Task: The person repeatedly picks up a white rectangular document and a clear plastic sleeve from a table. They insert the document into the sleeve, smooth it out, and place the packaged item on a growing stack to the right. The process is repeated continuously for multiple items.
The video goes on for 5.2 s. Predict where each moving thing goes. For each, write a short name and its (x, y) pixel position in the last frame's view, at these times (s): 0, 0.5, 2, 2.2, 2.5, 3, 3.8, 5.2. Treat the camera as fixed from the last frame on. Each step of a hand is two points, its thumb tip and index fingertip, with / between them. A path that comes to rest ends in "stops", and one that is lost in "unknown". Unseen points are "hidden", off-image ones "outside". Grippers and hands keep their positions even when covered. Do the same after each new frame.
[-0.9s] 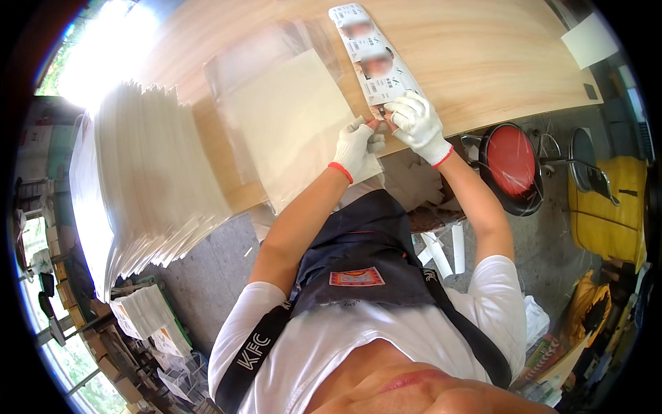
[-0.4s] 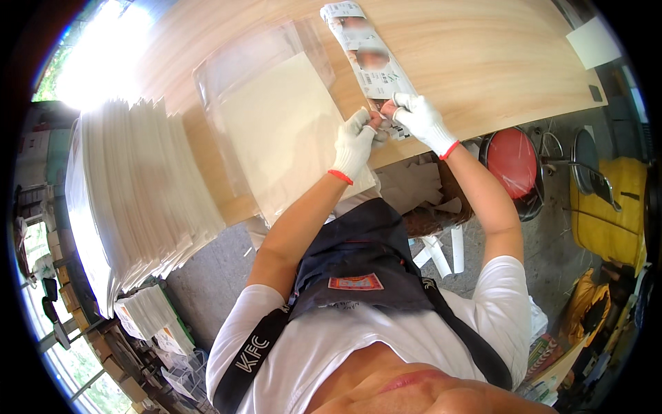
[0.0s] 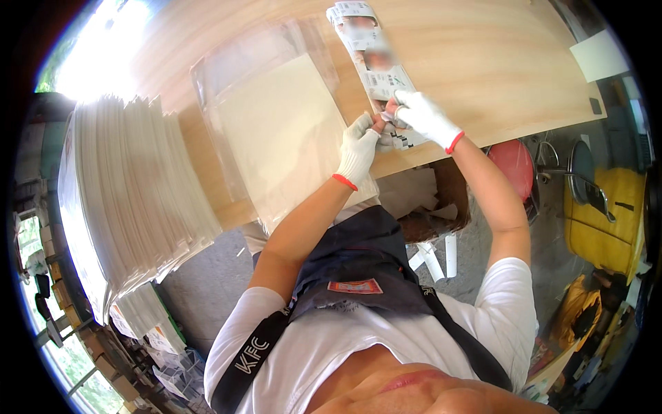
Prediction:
cream sheet in clear sleeve: (288, 139) (288, 139) (298, 147) (296, 145) (278, 132) (76, 218) (85, 211) (85, 211)
portrait label sticker: (391, 95) outside (282, 86) (279, 87) (270, 95) (176, 100) (72, 131) (72, 131)
strip of portrait labels: (379, 62) (399, 59) stops
bunch of clear plastic sleeves: (264, 83) (264, 83) (264, 83) (264, 83) (264, 83) (264, 83) (264, 83) (273, 115)
left hand: (381, 121)/(384, 126) (386, 136)/(390, 135) (267, 226)/(259, 223) (274, 230)/(272, 229) (236, 210)/(230, 210) (81, 316)/(75, 305) (249, 249)/(235, 240) (288, 151)/(278, 132)
right hand: (393, 109)/(391, 110) outside (380, 167)/(395, 165) (377, 175)/(381, 180) (378, 172)/(375, 179) (106, 227)/(122, 225) (372, 149)/(376, 140) (369, 159)/(370, 159)

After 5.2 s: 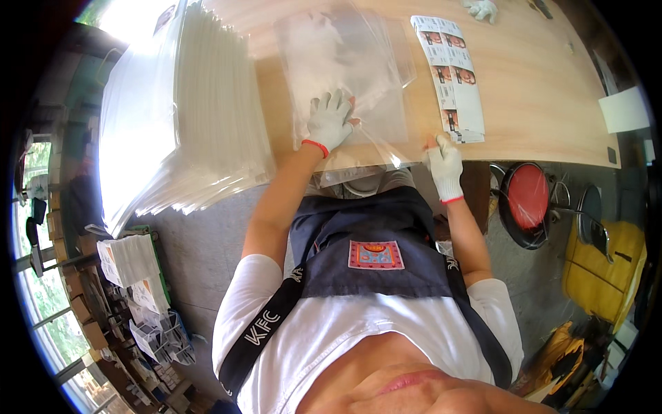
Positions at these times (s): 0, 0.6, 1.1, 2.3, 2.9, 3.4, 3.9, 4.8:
left hand: (355, 122)/(349, 103) (358, 130)/(352, 104) (331, 109)/(319, 92) (319, 102)/(307, 91) (324, 104)/(307, 92) (319, 101)/(303, 88) (319, 105)/(301, 91) (324, 103)/(311, 88)
right hand: (429, 145)/(428, 147) (373, 37)/(371, 30) (352, 12)/(353, 6) (402, 82)/(400, 88) (391, 90)/(391, 95) (400, 48)/(413, 38) (360, 25)/(364, 14) (390, 91)/(396, 91)

